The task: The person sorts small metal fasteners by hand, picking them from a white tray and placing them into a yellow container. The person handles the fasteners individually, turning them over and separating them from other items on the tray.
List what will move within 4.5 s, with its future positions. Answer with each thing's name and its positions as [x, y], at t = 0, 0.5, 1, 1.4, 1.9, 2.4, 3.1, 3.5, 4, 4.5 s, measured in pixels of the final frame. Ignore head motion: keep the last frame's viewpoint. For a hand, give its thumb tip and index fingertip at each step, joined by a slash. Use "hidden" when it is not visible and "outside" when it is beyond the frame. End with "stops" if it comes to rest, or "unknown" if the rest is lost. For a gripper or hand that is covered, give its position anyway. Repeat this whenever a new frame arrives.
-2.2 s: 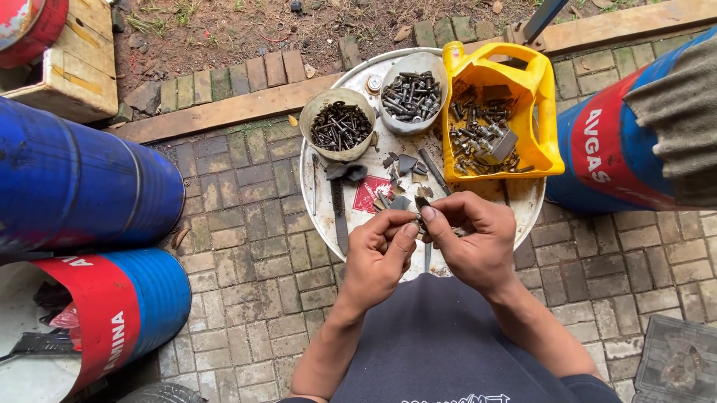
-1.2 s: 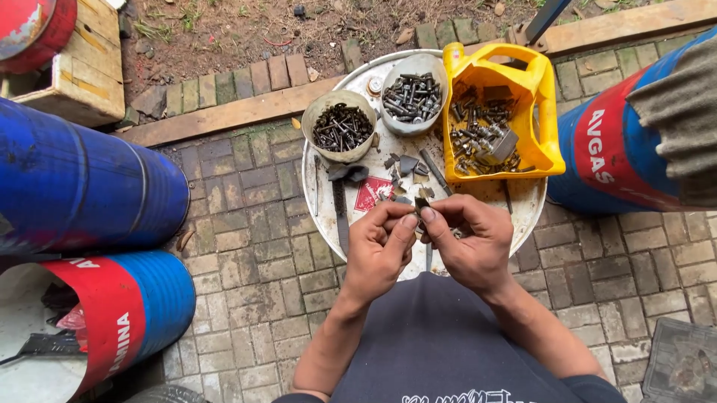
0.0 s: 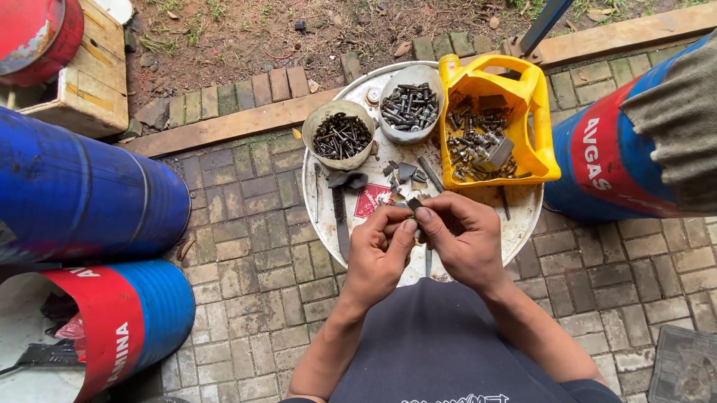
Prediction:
small dark sandpaper piece: [416, 206] [421, 210] [424, 203] [430, 196] [427, 212] [425, 208] [426, 205] [430, 204] [432, 214] [431, 214]
right hand: [421, 205]/[415, 211] [428, 210]/[421, 216] [428, 207]/[421, 216] [436, 197]/[426, 206] [431, 213]/[432, 213] [432, 209]/[431, 209] [432, 205]/[430, 206] [437, 206]/[432, 207] [439, 210]/[437, 213] [434, 214]/[435, 214]

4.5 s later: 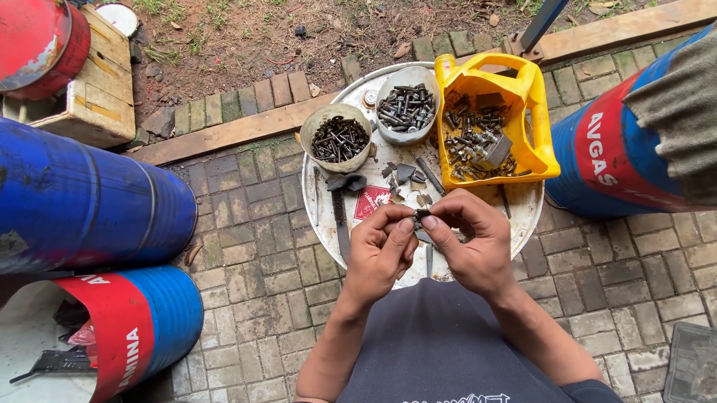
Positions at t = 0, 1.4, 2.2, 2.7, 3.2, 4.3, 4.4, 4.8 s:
small dark sandpaper piece: [422, 215] [420, 212] [419, 216] [418, 215] [421, 212] [432, 204] [434, 210] [421, 207]
right hand: [425, 215]/[426, 215] [426, 214]/[424, 218] [426, 214]/[426, 216] [420, 214]/[420, 214] [423, 212]/[421, 214] [442, 206]/[438, 212] [441, 212]/[441, 219] [429, 209]/[428, 214]

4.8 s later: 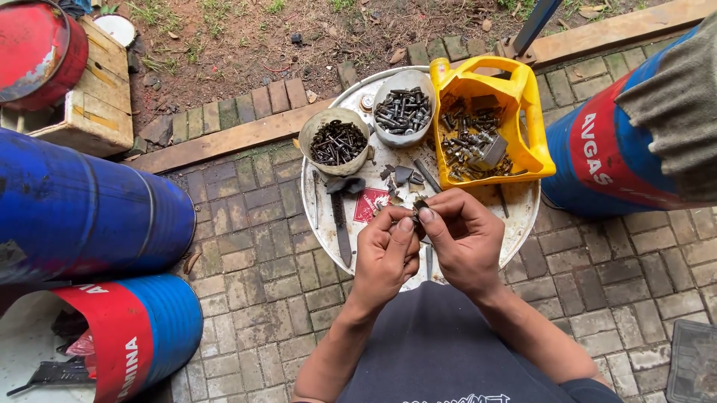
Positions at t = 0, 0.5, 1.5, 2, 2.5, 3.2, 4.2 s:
small metal bolt-like part: [414, 221] [416, 221] [415, 219] [415, 219] [415, 214] [416, 209] [408, 201]
left hand: [406, 220]/[418, 220] [410, 222]/[421, 223] [407, 219]/[418, 221] [407, 218]/[418, 220] [407, 214]/[418, 215] [408, 209]/[417, 211] [398, 203]/[406, 202]

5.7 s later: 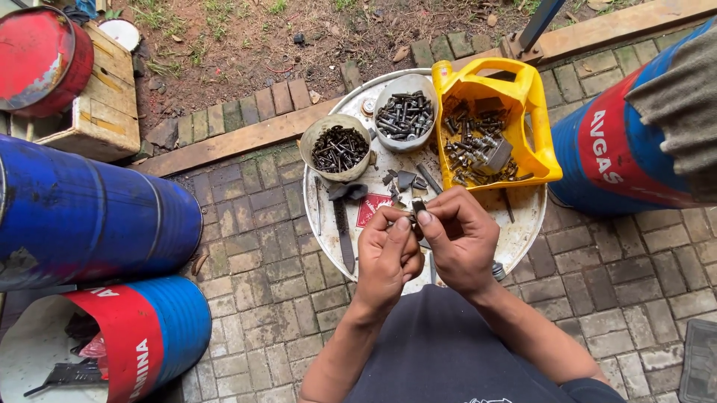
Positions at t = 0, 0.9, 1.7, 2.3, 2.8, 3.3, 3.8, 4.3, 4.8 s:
small metal bolt-like part: [411, 219] [416, 224] [423, 234] [443, 247] [481, 248] [501, 237] [485, 216] stops
small dark sandpaper piece: [419, 207] [422, 206] [434, 225] [450, 222] [491, 230] [510, 225] [493, 206] [489, 199] [487, 205]
left hand: [401, 219]/[410, 218] [408, 226]/[417, 225] [414, 235]/[422, 234] [432, 248]/[440, 247] [475, 256]/[486, 245] [493, 239]/[506, 237] [475, 220]/[487, 214] [485, 223]/[497, 219] [484, 222]/[496, 219]
right hand: [423, 209]/[425, 216] [426, 208]/[427, 217] [437, 229]/[439, 235] [455, 222]/[455, 231] [499, 232]/[500, 234] [519, 224]/[521, 229] [502, 206]/[500, 208] [502, 199]/[500, 203] [495, 205]/[494, 207]

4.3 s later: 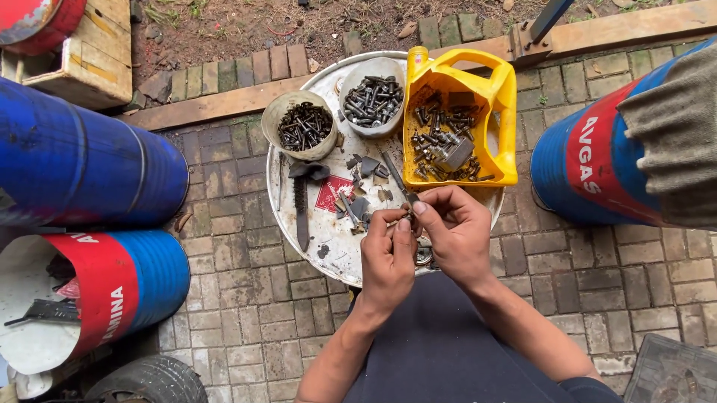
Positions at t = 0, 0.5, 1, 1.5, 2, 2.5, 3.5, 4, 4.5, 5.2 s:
left hand: [401, 223]/[415, 220] [401, 222]/[415, 220] [398, 218]/[410, 217] [396, 216]/[408, 213] [398, 217]/[407, 216] [397, 219]/[406, 217] [395, 215]/[405, 212] [394, 213]/[401, 214] stops
right hand: [423, 202]/[423, 205] [414, 206]/[415, 208] [417, 206]/[418, 208] [420, 208]/[422, 208] [415, 205]/[416, 202] [410, 204]/[412, 204] [420, 193]/[421, 198] [407, 208]/[411, 206] [410, 203]/[413, 202] [422, 203]/[423, 204]

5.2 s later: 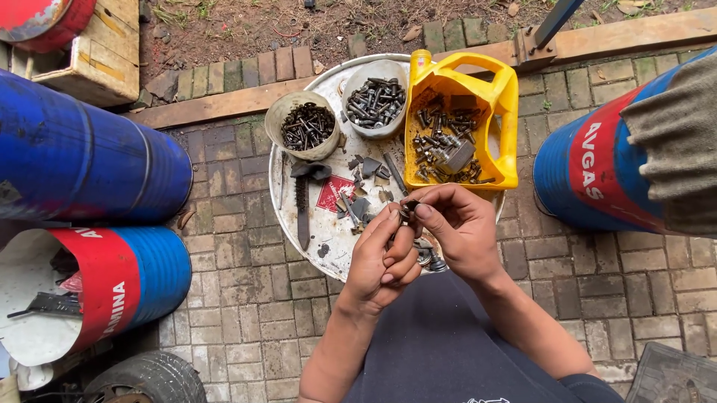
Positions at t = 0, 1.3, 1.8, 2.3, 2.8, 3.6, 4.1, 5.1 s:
small dark sandpaper piece: [412, 206] [422, 188] [420, 206] [410, 207] [420, 208] [418, 198] [422, 193] [413, 198]
left hand: [399, 212]/[402, 219] [399, 211]/[418, 217] [400, 212]/[416, 221] [398, 209]/[410, 230] [412, 221]/[422, 225] [410, 212]/[419, 222] [411, 215]/[422, 224] [405, 210]/[412, 219]
right hand: [419, 204]/[421, 204] [427, 195]/[429, 190] [426, 205]/[427, 204] [416, 208]/[419, 209] [427, 206]/[431, 207] [424, 196]/[428, 199] [427, 192]/[429, 196] [416, 196]/[421, 196]

